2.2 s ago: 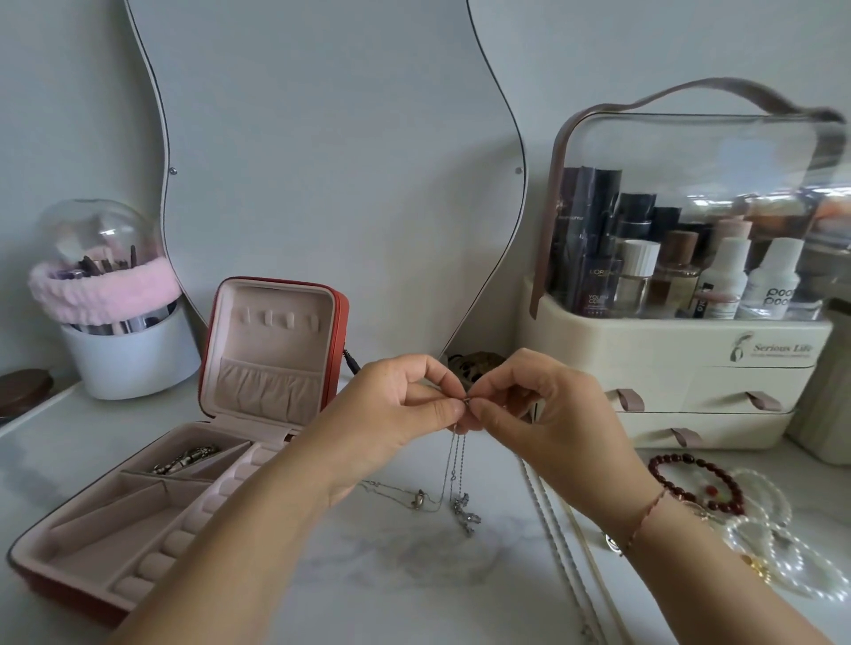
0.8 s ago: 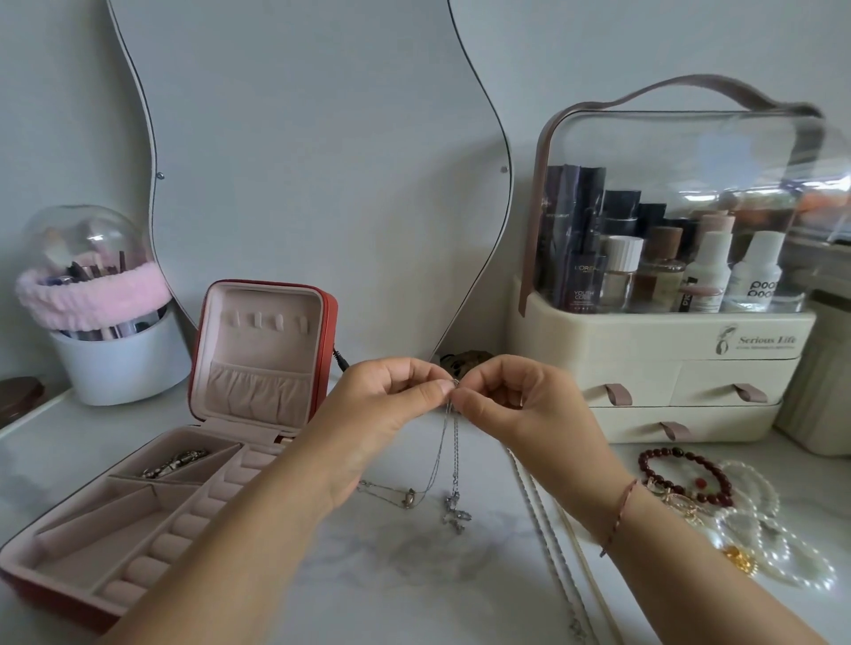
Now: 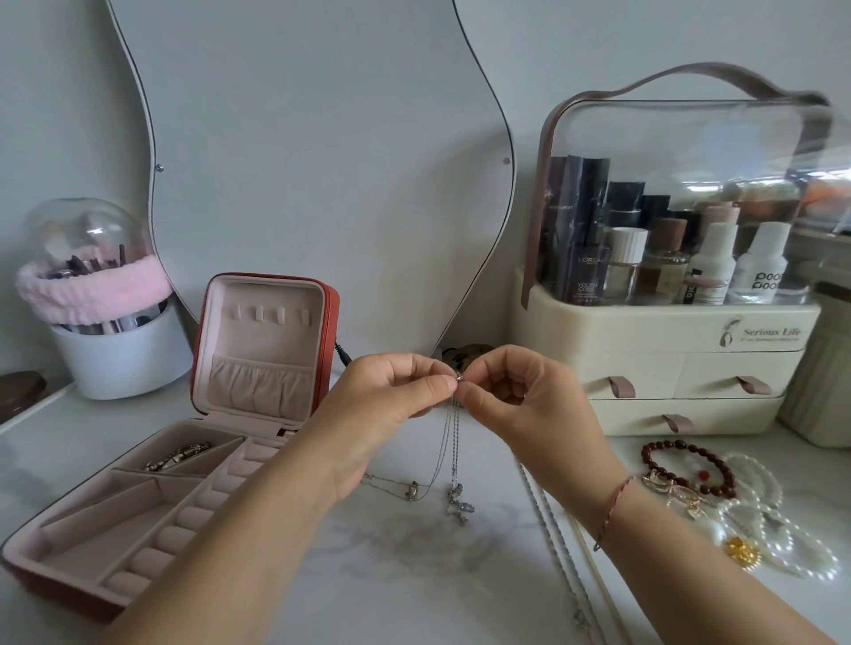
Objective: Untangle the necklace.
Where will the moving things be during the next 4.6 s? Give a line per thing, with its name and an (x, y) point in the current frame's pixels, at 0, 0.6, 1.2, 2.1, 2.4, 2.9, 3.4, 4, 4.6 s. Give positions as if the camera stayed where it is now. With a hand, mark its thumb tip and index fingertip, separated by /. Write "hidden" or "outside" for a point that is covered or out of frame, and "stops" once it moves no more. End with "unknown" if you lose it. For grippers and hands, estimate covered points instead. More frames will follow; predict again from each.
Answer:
left hand: (464, 383)/(463, 385) (450, 383)/(460, 389) (457, 382)/(471, 390) (455, 384)/(457, 389) (471, 387)/(465, 389) (457, 397)/(466, 403) (459, 378)/(464, 391) (462, 378)/(466, 388) (456, 388)/(454, 386)
right hand: (454, 389)/(461, 391) (458, 389)/(460, 390) (462, 387)/(466, 399) (450, 385)/(457, 391) (460, 387)/(461, 399) (474, 372)/(472, 387) (454, 396)/(458, 399) (456, 392)/(458, 399) (471, 393)/(476, 396)

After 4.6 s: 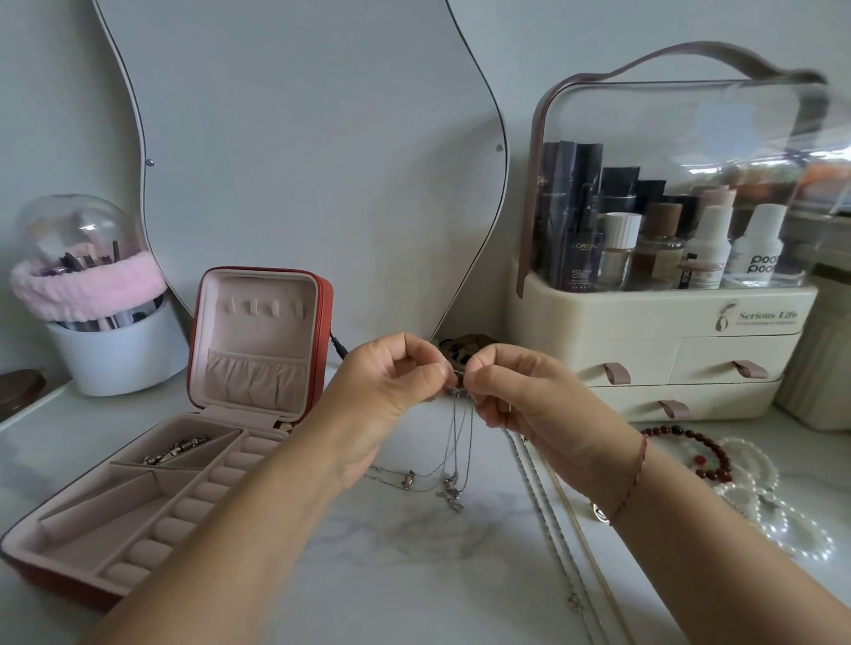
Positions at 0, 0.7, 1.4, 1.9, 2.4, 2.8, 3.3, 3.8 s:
tangled thin silver necklace with pendants: (455, 443) (453, 421) (454, 423) (430, 423) (449, 443) (447, 440) (440, 440) (454, 442)
left hand: (449, 376)/(447, 373) (408, 354)/(407, 341) (422, 365)/(418, 350) (382, 323)/(390, 351) (437, 352)/(437, 455) (452, 409)/(442, 436) (454, 384)/(448, 420) (451, 393)/(440, 417)
right hand: (464, 380)/(470, 383) (531, 334)/(526, 337) (543, 304)/(542, 313) (528, 326)/(523, 343) (519, 333)/(517, 345) (490, 369)/(492, 370) (445, 430)/(449, 413) (465, 373)/(479, 412)

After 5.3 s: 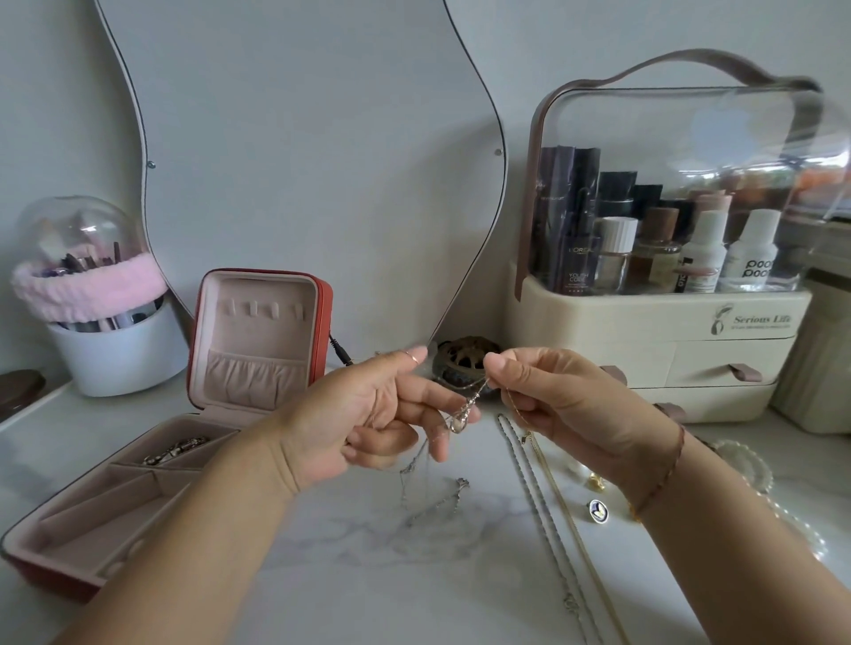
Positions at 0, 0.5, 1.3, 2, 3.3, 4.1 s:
tangled thin silver necklace with pendants: (449, 431) (434, 425) (436, 436) (430, 434) (436, 421) (419, 432)
left hand: (431, 350)/(476, 421) (450, 387)/(461, 409) (445, 374)/(443, 394) (436, 359)/(438, 373) (390, 320)/(428, 304) (387, 314)/(427, 283)
right hand: (486, 364)/(494, 395) (479, 369)/(488, 398) (445, 415)/(457, 416) (448, 409)/(447, 401) (496, 341)/(504, 356) (409, 473)/(412, 452)

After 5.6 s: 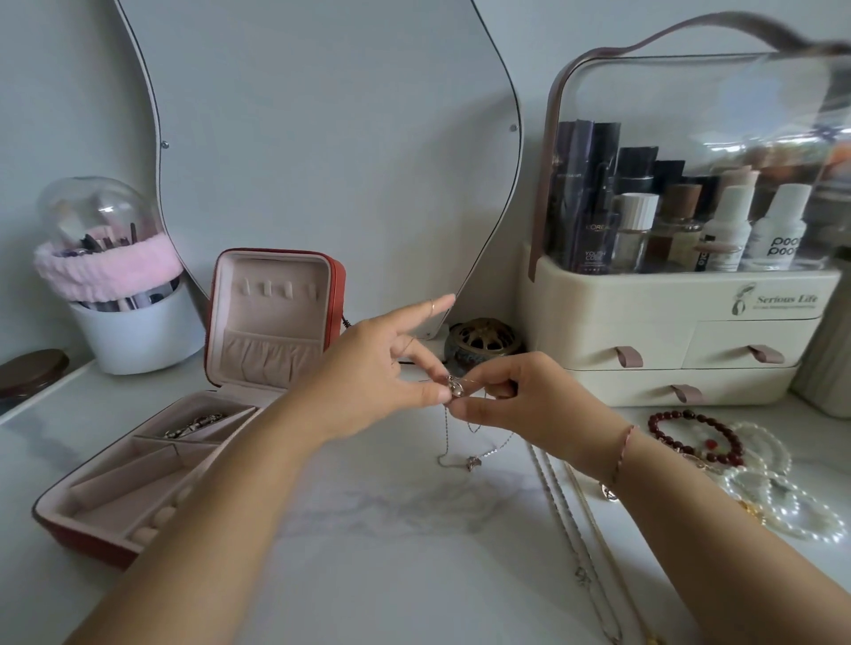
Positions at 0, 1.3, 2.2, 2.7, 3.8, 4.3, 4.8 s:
tangled thin silver necklace with pendants: (456, 410) (465, 412) (463, 404) (468, 388) (444, 358) (432, 370) (407, 412)
left hand: (451, 388)/(458, 287) (449, 392)/(458, 339) (441, 366)/(454, 344) (432, 349)/(445, 328) (358, 334)/(407, 280) (308, 265)/(337, 236) (282, 251)/(312, 229)
right hand: (445, 401)/(452, 403) (461, 375)/(464, 381) (465, 372)/(458, 372) (486, 345)/(468, 351) (522, 323)/(513, 327) (503, 325)/(497, 329) (500, 380)/(504, 385)

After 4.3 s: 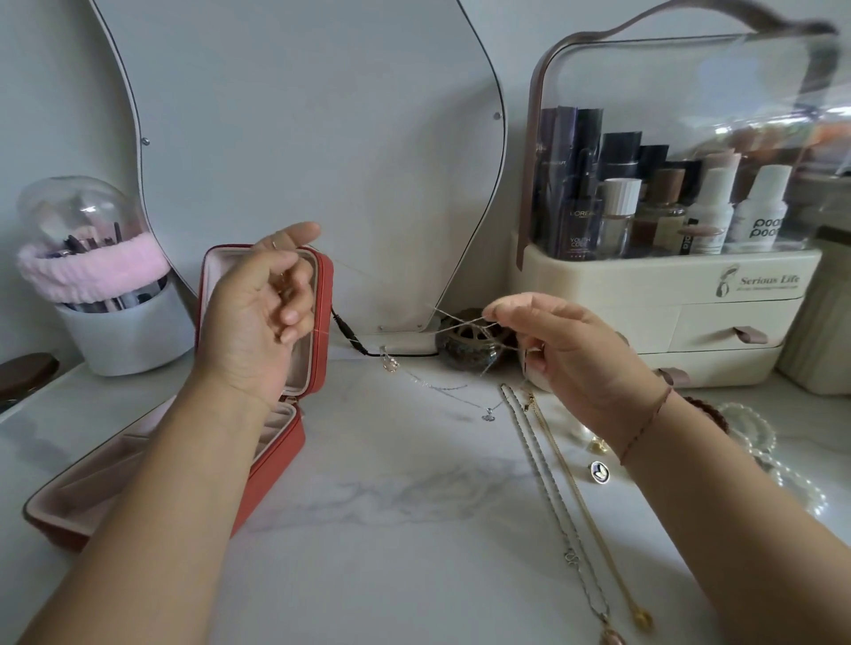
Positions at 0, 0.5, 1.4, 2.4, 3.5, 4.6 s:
tangled thin silver necklace with pendants: (419, 359) (395, 402) (410, 442) (401, 422) (443, 421) (443, 420)
left hand: (293, 258)/(320, 229) (265, 245)/(295, 222) (378, 404)/(383, 405) (401, 347)/(409, 364) (446, 369)/(449, 376) (417, 365)/(437, 366)
right hand: (489, 313)/(483, 318) (488, 368)/(493, 373) (448, 394)/(434, 406) (397, 439)/(413, 421) (453, 326)/(448, 354) (454, 322)/(449, 351)

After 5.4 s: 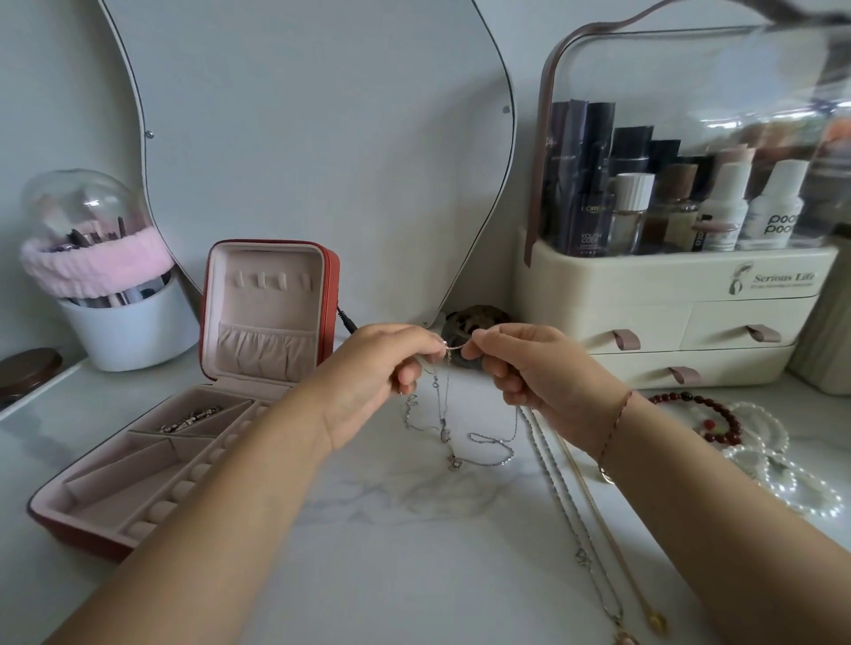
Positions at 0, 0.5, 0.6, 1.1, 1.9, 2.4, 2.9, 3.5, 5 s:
tangled thin silver necklace with pendants: (448, 415) (447, 419) (448, 416) (449, 413) (448, 414) (447, 390) (441, 321) (390, 421) (452, 431)
left hand: (442, 344)/(448, 354) (444, 333)/(443, 348) (438, 330)/(441, 345) (417, 312)/(411, 332) (409, 317)/(397, 342) (393, 322)/(414, 321) (399, 351)/(404, 325) (370, 261)/(406, 220) (420, 363)/(423, 373)
right hand: (472, 334)/(465, 357) (446, 379)/(445, 368) (448, 384)/(445, 371) (454, 354)/(465, 339) (469, 298)/(462, 320) (459, 162)/(446, 174) (498, 21)/(462, 9) (489, 340)/(448, 328) (435, 381)/(440, 393)

